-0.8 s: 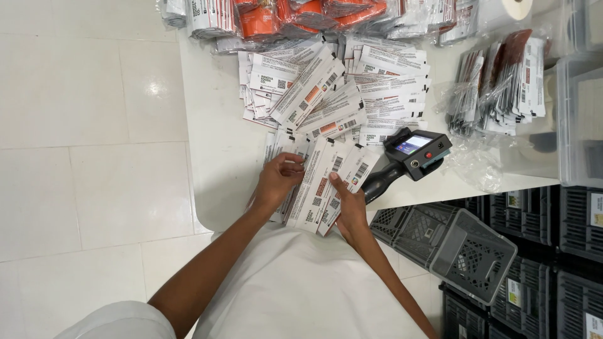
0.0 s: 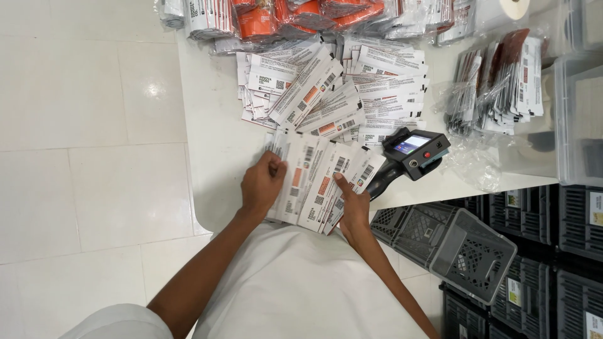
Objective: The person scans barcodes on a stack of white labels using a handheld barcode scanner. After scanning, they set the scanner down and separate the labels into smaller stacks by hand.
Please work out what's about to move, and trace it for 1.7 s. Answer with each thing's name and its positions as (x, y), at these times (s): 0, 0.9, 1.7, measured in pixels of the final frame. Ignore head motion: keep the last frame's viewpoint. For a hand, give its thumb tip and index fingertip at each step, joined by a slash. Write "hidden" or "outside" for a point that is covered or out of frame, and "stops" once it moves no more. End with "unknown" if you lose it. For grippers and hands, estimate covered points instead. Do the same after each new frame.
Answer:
left hand: (283, 166)/(278, 166) (310, 167)/(298, 162) (323, 166)/(318, 165)
right hand: (333, 169)/(339, 174) (329, 166)/(337, 172) (313, 173)/(326, 172)

